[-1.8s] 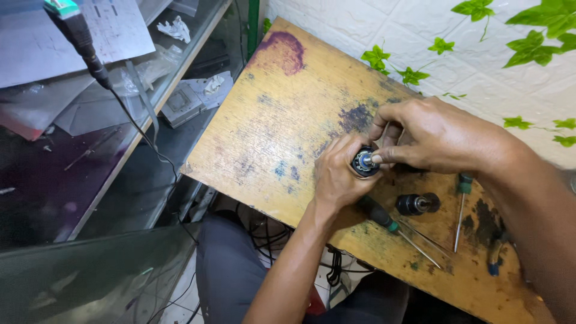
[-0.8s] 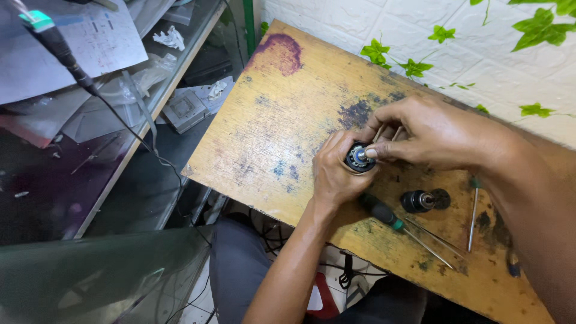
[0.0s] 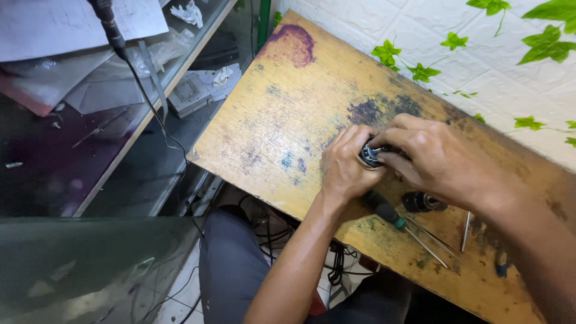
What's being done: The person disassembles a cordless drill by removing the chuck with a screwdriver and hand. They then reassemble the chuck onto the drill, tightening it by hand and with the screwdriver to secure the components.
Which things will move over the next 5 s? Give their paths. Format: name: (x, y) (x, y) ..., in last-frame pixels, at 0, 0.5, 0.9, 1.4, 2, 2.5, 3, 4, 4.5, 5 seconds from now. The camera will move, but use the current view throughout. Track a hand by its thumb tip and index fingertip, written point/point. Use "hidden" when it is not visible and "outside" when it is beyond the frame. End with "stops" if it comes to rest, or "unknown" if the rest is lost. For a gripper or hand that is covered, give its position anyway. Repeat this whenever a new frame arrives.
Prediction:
grey cordless drill: (371, 156) (371, 154) (371, 154) (372, 154) (371, 152) (373, 151) (398, 152) (390, 150) (393, 151) (395, 151)
black ring washer: (440, 204) (440, 204) (440, 204) (440, 204) (440, 204) (440, 204) (440, 204) (448, 202) (456, 198) (445, 195)
left hand: (383, 157)/(377, 142) (383, 157)/(378, 138) (384, 155)/(377, 137) (388, 157)/(380, 138) (388, 154)/(378, 138) (387, 157)/(380, 138) (403, 152)/(388, 143) (393, 148)/(380, 142) (396, 149)/(382, 142) (398, 147)/(384, 142)
right hand: (382, 162)/(376, 143) (376, 159)/(376, 153) (382, 155)/(387, 157) (383, 159)/(378, 148) (392, 155)/(384, 153) (381, 156)/(379, 144) (494, 186)/(499, 169) (446, 211)/(447, 195) (458, 208)/(460, 200) (443, 202)/(442, 200)

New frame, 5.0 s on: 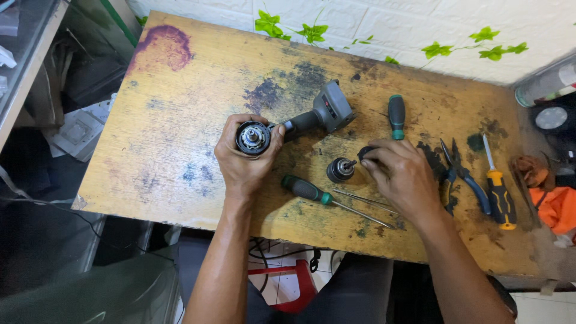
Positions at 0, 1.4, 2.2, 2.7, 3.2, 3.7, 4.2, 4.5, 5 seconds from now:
black ring washer: (367, 154) (365, 153) (368, 148) (362, 149) (353, 148) (351, 148) (360, 136) (373, 135) (374, 135)
right hand: (364, 163)/(364, 161) (367, 167)/(372, 165) (380, 154)/(378, 152) (367, 154)/(370, 146) (367, 157)/(363, 148) (362, 163)/(348, 150) (371, 142)/(365, 133) (387, 134)/(380, 120) (386, 134)/(383, 123)

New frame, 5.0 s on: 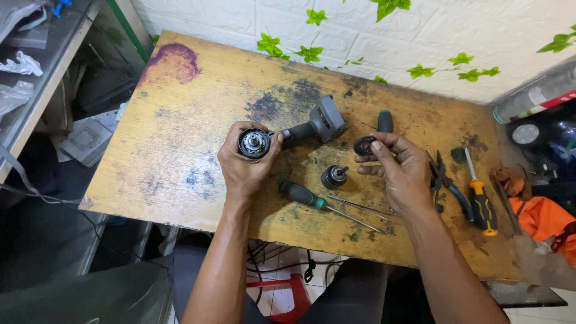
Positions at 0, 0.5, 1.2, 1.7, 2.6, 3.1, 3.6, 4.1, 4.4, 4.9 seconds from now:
grey cordless drill: (280, 136) (280, 136) (280, 137) (280, 136) (261, 140) (308, 128) (311, 127) (311, 125) (260, 135) (279, 142)
black ring washer: (364, 146) (368, 150) (374, 164) (374, 169) (225, 74) (220, 98) (216, 93) (217, 74) (244, 61) (302, 176)
left hand: (281, 135)/(265, 133) (281, 134)/(265, 134) (281, 134)/(265, 133) (282, 135)/(266, 133) (279, 143)/(260, 133) (274, 144)/(257, 140) (274, 140)/(257, 138) (279, 142)/(256, 129) (285, 140)/(258, 116) (269, 167)/(220, 122)
right hand: (375, 145)/(373, 135) (380, 147)/(375, 138) (385, 161)/(380, 150) (380, 172)/(384, 156) (233, 66)/(216, 61) (224, 91)/(212, 91) (217, 86)/(203, 83) (219, 61)/(202, 58) (253, 50)/(237, 34) (311, 176)/(317, 161)

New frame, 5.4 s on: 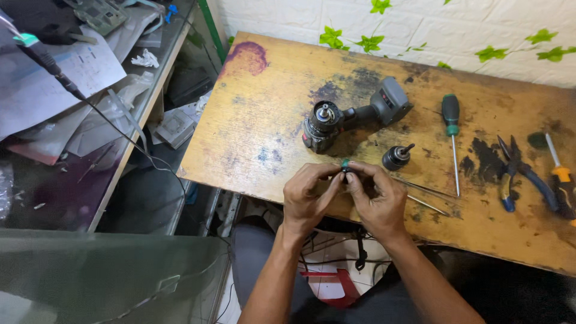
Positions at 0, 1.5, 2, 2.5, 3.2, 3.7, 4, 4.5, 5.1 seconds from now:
black ring washer: (345, 175) (347, 181) (347, 181) (349, 183) (348, 176) (347, 180) (349, 177) (348, 180) (335, 183)
left hand: (346, 175)/(341, 169) (343, 178)/(345, 171) (341, 178)/(344, 172) (339, 177)/(344, 168) (342, 180)/(341, 172) (344, 182)/(344, 177) (346, 180)/(346, 173) (342, 179)/(344, 174) (342, 149)/(303, 113)
right hand: (346, 174)/(345, 165) (355, 173)/(348, 167) (356, 173)/(349, 165) (359, 174)/(352, 168) (352, 177)/(354, 173) (353, 180)/(350, 176) (360, 177)/(355, 171) (359, 176)/(351, 167) (328, 192)/(324, 183)

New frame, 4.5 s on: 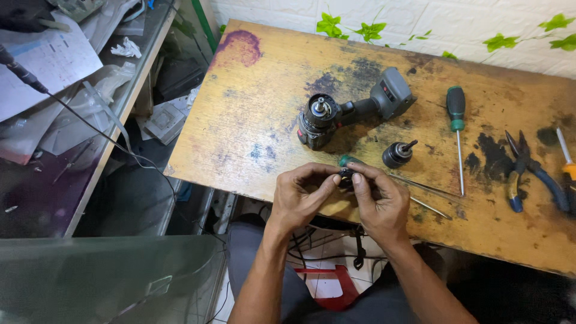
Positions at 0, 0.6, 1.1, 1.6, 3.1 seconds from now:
grey cordless drill: (342, 113) (342, 113) (333, 116) (328, 116) (329, 122)
black ring washer: (346, 177) (331, 181) (319, 184) stops
left hand: (339, 177)/(341, 171) (338, 145)/(296, 106) (334, 133)/(301, 96) (328, 132)/(306, 101) (326, 136)/(308, 103)
right hand: (357, 174)/(348, 165) (323, 191)/(319, 181) (327, 134)/(326, 81) (310, 127)/(301, 100) (312, 132)/(304, 107)

